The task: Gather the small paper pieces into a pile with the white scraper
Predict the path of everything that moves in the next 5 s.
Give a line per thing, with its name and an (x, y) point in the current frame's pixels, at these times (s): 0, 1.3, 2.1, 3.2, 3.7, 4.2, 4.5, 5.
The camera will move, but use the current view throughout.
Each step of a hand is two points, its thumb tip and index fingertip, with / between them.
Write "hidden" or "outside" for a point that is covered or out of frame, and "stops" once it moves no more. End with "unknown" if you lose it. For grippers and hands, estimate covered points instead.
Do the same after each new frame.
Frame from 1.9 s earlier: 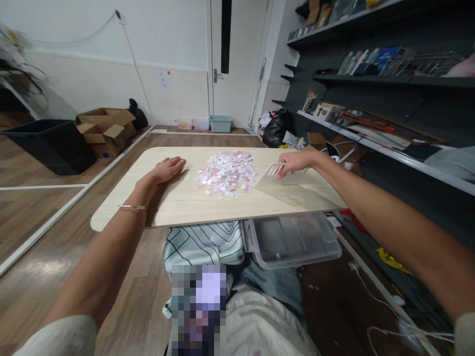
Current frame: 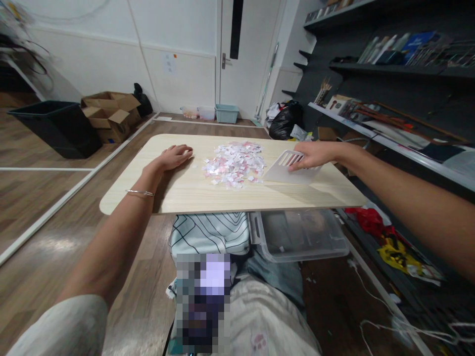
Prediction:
white slotted plastic scraper: (291, 169) (281, 173) (281, 172) (288, 183) (292, 178) (293, 176) (294, 182) (283, 190)
right hand: (284, 176)/(295, 171) (280, 181)/(285, 174) (275, 179)/(283, 173) (289, 187)/(301, 186) (282, 188)/(293, 177) (279, 187)/(283, 176) (277, 190)/(282, 180) (275, 196)/(273, 188)

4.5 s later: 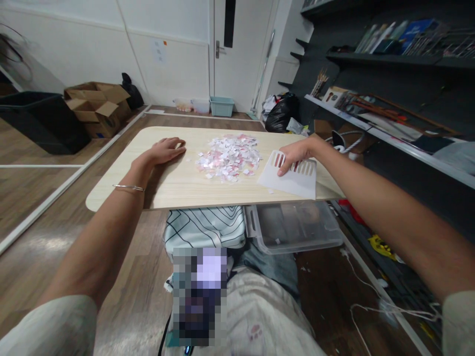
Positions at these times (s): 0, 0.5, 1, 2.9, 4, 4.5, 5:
white slotted plastic scraper: (290, 175) (280, 183) (279, 189) (273, 191) (265, 192) (271, 197) (299, 167)
right hand: (273, 183)/(278, 173) (271, 189)/(270, 181) (269, 195)/(268, 180) (249, 187)/(255, 173) (252, 185)/(268, 182) (259, 174)/(270, 185) (290, 149)/(303, 160)

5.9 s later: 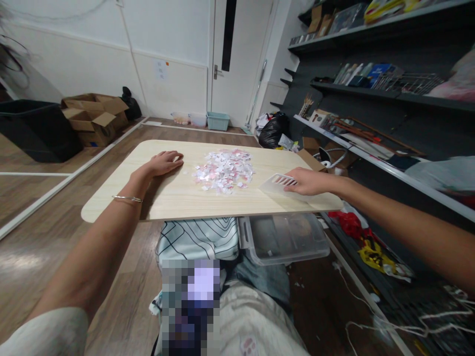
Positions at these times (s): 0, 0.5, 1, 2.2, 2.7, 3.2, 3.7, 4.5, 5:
white slotted plastic scraper: (284, 190) (271, 181) hidden (262, 180) (261, 180) (265, 186) (267, 193) (262, 202) (274, 182)
right hand: (282, 191)/(288, 192) (274, 185)/(281, 185) unknown

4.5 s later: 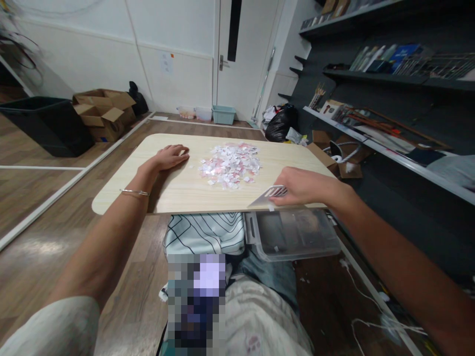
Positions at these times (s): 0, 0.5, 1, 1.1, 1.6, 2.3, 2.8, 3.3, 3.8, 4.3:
white slotted plastic scraper: (270, 198) (282, 177) (277, 177) (280, 186) (292, 179) (280, 174) (280, 173) (280, 174) (282, 178) (289, 202)
right hand: (272, 199)/(284, 201) (282, 182)/(292, 189) (282, 186)/(270, 181) (291, 192)/(272, 187) (287, 185)/(296, 185) (267, 185)/(273, 177) (266, 184)/(271, 174) (267, 184)/(273, 174) (270, 187)/(273, 179) (279, 208)/(287, 199)

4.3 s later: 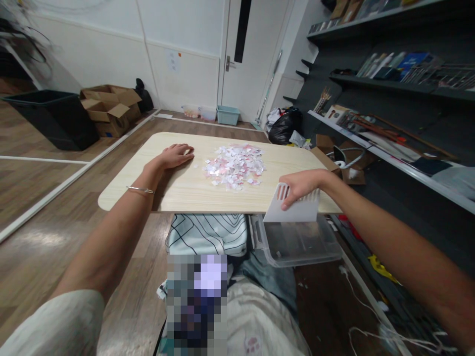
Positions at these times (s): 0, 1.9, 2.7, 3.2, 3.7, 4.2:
white slotted plastic scraper: (292, 205) hidden (277, 248) (274, 239) (302, 212) (299, 177)

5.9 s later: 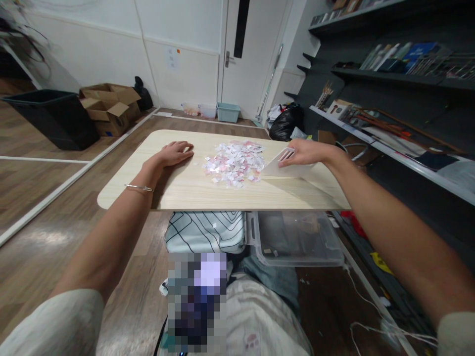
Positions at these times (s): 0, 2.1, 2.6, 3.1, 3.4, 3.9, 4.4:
white slotted plastic scraper: (286, 165) (300, 173) (293, 174) (296, 173) (297, 176) (298, 179) (289, 178)
right hand: (274, 170)/(281, 168) (290, 179)/(293, 176) (281, 177)/(286, 174) (284, 178)/(289, 176) (283, 181)/(290, 177) (283, 185)/(293, 184) (272, 183)/(278, 179)

